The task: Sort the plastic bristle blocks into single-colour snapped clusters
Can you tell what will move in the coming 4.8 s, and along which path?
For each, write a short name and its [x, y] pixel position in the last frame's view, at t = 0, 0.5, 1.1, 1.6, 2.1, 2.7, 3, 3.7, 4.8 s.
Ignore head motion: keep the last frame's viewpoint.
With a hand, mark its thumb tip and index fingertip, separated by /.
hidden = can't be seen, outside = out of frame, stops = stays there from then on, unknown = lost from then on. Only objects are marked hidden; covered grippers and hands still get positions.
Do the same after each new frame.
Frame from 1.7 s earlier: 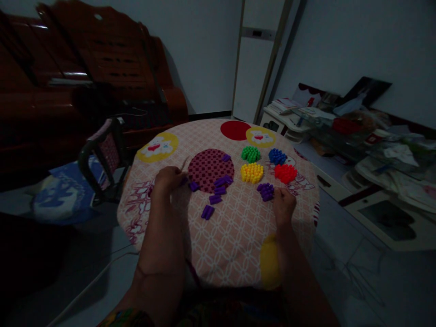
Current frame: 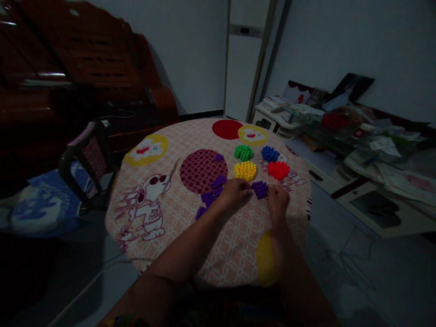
purple block: [221, 180] [221, 180] [221, 180] [221, 180] [222, 179] [258, 192] [258, 193] hidden hidden
purple block: [215, 184] [215, 184] [215, 184] [215, 184] [215, 184] [215, 184] [215, 184] [218, 181] [248, 186]
left hand: [248, 193]/[250, 190] [249, 189]/[249, 190] [254, 196]/[252, 194] [249, 191]/[248, 184] [224, 177]/[226, 176] [257, 197]/[261, 197] [255, 194]/[258, 191] [218, 184]/[219, 181] [241, 181]/[244, 179]

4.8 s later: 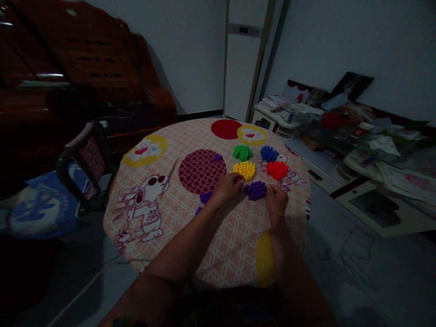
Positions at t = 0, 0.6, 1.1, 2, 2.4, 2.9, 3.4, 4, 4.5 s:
purple block: [219, 193] [219, 193] [219, 193] [219, 193] [219, 193] [219, 193] [220, 190] [249, 196] hidden
left hand: [240, 181]/[243, 180] [217, 160]/[218, 157] [220, 160]/[221, 157] [269, 200]/[269, 203] [270, 200]/[267, 202] [254, 188]/[259, 185] [220, 194]/[220, 190] [249, 200]/[255, 197] unknown
right hand: [269, 186]/[264, 191] [268, 187]/[265, 194] [269, 186]/[266, 194] [278, 184]/[268, 187] [278, 185]/[269, 187] stops

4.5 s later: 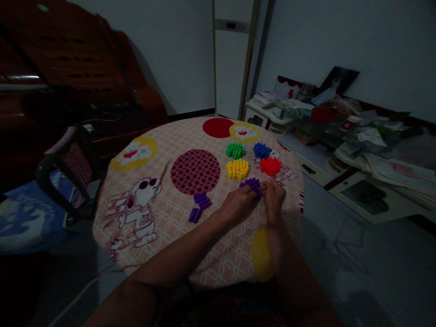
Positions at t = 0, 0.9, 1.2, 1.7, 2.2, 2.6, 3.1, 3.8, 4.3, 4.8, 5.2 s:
purple block: [195, 215] [195, 215] [195, 215] [195, 215] [195, 215] [195, 215] [195, 215] [195, 215] [195, 215] [195, 215] [211, 209]
purple block: [200, 198] [201, 196] [201, 195] [202, 192] [206, 187] [239, 188] hidden hidden hidden hidden hidden
purple block: [205, 203] [205, 203] [205, 203] [205, 203] [205, 203] [205, 203] [205, 203] [230, 195] [240, 194] hidden hidden

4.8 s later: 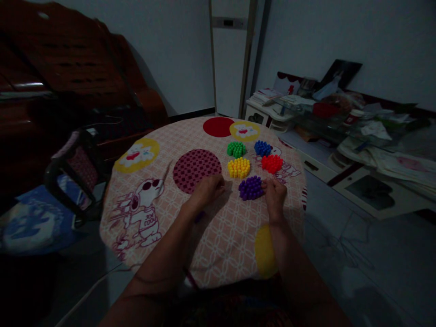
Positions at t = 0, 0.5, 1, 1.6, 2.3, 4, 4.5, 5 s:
yellow block cluster: [238, 167] [238, 167] [238, 167] [238, 167] [238, 167] [209, 168] [197, 177] [192, 169]
red block cluster: [272, 163] [272, 163] [272, 163] [272, 163] [272, 163] [216, 165] [197, 183] [199, 185]
purple block cluster: [251, 188] [251, 188] [251, 188] [251, 188] [251, 188] [214, 188] [208, 195] [209, 192]
purple block: [199, 217] [214, 210] [231, 202] [230, 195] [239, 190] hidden hidden hidden
left hand: [223, 189]/[222, 189] [204, 214]/[205, 207] [230, 198]/[227, 202] [230, 201]/[233, 197] [238, 199]/[240, 190] [202, 166]/[200, 155] [192, 153]/[192, 146] [245, 201]/[248, 189]
right hand: [268, 180]/[262, 184] [268, 180]/[263, 184] [268, 180]/[262, 183] [268, 180]/[262, 184] [268, 180]/[262, 184] [215, 152]/[211, 153] [210, 143]/[208, 140] [258, 142]/[258, 142]

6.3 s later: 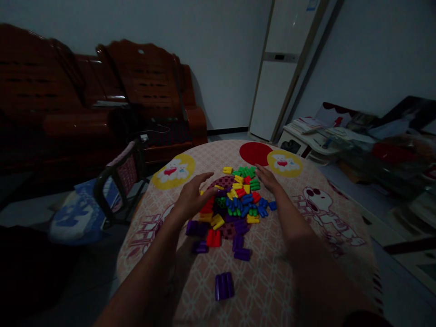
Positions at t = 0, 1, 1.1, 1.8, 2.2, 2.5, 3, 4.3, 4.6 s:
green block cluster: [245, 173] [223, 172] stops
blue block cluster: [244, 206] [233, 212] [246, 218] stops
purple block cluster: [235, 236] [235, 236] [235, 236] [236, 245] [229, 227] [233, 217] stops
red block: hidden hidden hidden hidden [228, 186] [228, 186] [239, 177] [274, 185] [274, 183]
left hand: [217, 187]/[214, 174] [217, 193]/[217, 183] unknown
right hand: [253, 170]/[251, 168] [234, 199]/[231, 193] [241, 190]/[237, 187] [266, 180]/[263, 182] [264, 182]/[260, 184] [262, 182]/[259, 185] [264, 181]/[261, 184] [275, 187]/[274, 184] [275, 185]/[274, 183]

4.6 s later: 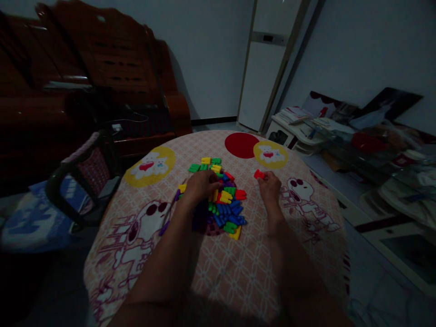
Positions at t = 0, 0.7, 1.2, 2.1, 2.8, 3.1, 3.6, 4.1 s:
red block: [219, 183] [230, 176] [233, 177] [264, 181] stops
left hand: [218, 183]/[215, 182] [225, 177]/[226, 175] [230, 177]/[229, 175] [225, 174]/[225, 172] [209, 168]/[209, 167] [213, 170]/[212, 168] [234, 186]/[237, 182] [241, 198]/[240, 192]
right hand: [260, 178]/[259, 176] [258, 172]/[255, 171] [233, 180]/[234, 177] [267, 176]/[264, 181] [268, 177]/[265, 184] [267, 177]/[265, 185] [270, 174]/[266, 182] [271, 172]/[270, 180]

